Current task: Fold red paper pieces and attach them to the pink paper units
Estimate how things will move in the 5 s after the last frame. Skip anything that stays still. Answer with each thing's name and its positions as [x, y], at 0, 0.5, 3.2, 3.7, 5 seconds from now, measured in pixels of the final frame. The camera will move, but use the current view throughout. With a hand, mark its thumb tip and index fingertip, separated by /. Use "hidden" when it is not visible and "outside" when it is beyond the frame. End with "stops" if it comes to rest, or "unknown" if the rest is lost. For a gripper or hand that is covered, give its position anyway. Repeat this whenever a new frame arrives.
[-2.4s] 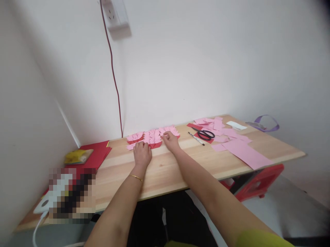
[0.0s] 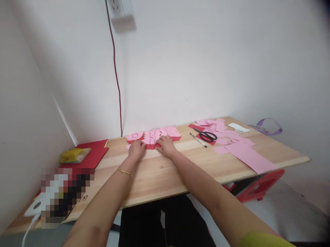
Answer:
pink paper unit with red base: [151, 145] [141, 147] hidden [136, 147] [139, 145]
left hand: [144, 144]/[144, 147] [134, 149]/[132, 152] unknown

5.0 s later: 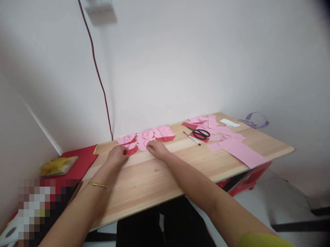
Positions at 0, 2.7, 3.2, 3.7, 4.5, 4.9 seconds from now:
red paper sheet: hidden [83, 160] [134, 142] [133, 145] [130, 147] [130, 144]
pink paper unit with red base: [131, 149] [120, 148] stops
left hand: [127, 155]/[127, 155] [79, 158]/[79, 161] [127, 144]/[125, 144] [129, 149]/[128, 150] [127, 148]/[127, 142] [128, 148]/[131, 142]
right hand: [149, 148]/[147, 149] [148, 148]/[147, 150] [147, 141]/[144, 141] [145, 149]/[148, 150] [148, 158]/[144, 138] [144, 150]/[143, 149]

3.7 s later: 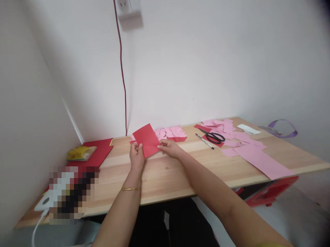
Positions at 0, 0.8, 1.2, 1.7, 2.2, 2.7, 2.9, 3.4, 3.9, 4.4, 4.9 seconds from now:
red paper sheet: [147, 141] [144, 142] [144, 139] [147, 134] [145, 138] [144, 139] [145, 139] [143, 140] [139, 140] stops
left hand: [143, 144]/[141, 145] [141, 143]/[141, 138] [143, 143]/[145, 138] [148, 141]/[149, 139] [149, 143]/[148, 141] [147, 143]/[145, 142] [151, 145]/[149, 144] [151, 145]/[149, 141] [148, 143]/[146, 140] stops
right hand: [158, 146]/[160, 147] [160, 155]/[158, 135] [157, 147]/[155, 145] [160, 139]/[162, 141] [158, 142]/[158, 143] [157, 144]/[158, 147] [157, 143]/[159, 146] [156, 145]/[158, 149] [155, 148]/[159, 149] [157, 151]/[159, 152] [157, 148]/[158, 150]

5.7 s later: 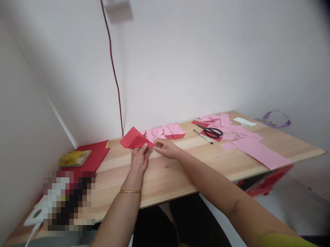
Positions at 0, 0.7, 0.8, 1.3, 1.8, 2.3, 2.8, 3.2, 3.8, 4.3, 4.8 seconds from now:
red paper sheet: [135, 139] [134, 138] [134, 138] [136, 138] [136, 138] [142, 138] [147, 140] [158, 150] [167, 156] stops
left hand: [148, 144]/[146, 143] [148, 143]/[146, 142] [148, 143]/[146, 142] [148, 144]/[147, 144] [148, 144]/[146, 144] [154, 146]/[152, 148] [150, 143]/[147, 144] [144, 151]/[144, 156] [183, 182]/[176, 163] [186, 180]/[178, 161] [184, 179]/[179, 163]
right hand: [154, 148]/[155, 148] [155, 147]/[157, 149] [154, 148]/[155, 148] [153, 147]/[156, 148] [153, 148]/[156, 148] [155, 140]/[155, 142] [157, 140]/[159, 143] [167, 147]/[170, 151] [178, 156]/[177, 155] [188, 169]/[186, 166] [184, 167]/[183, 165]

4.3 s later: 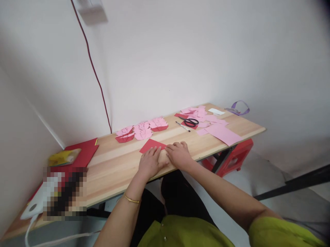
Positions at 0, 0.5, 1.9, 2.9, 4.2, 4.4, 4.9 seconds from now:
red paper sheet: [152, 145] [152, 146] [151, 147] [131, 132] [126, 127] [127, 128] [131, 129]
left hand: [167, 163]/[161, 148] [165, 162]/[162, 150] [153, 165]/[152, 156] [134, 136]/[131, 136] [128, 132]/[127, 129] [129, 132]/[128, 131] [134, 133]/[133, 132]
right hand: [169, 154]/[167, 152] [165, 153]/[166, 151] [160, 152]/[165, 152] [144, 132]/[144, 133] [151, 117]/[151, 118] [151, 114]/[151, 116] [139, 134]/[140, 135]

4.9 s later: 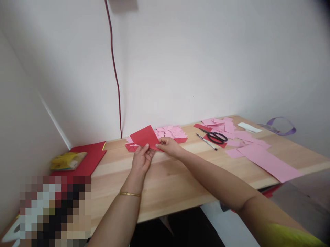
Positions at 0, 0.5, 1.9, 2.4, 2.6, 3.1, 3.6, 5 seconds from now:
red paper sheet: [146, 138] [151, 140] [142, 139] [137, 141] stops
left hand: [148, 144]/[147, 142] [152, 143]/[150, 140] [153, 144]/[151, 147] [153, 144]/[150, 145] [152, 144]/[150, 145] [152, 143]/[150, 146] [150, 142]/[148, 146] [156, 145]/[152, 145]
right hand: [155, 146]/[156, 146] [160, 142]/[161, 144] [160, 148]/[162, 148] [158, 152]/[158, 148] [157, 150]/[158, 149] [157, 147]/[159, 150] [157, 148]/[157, 148] [160, 144]/[160, 148]

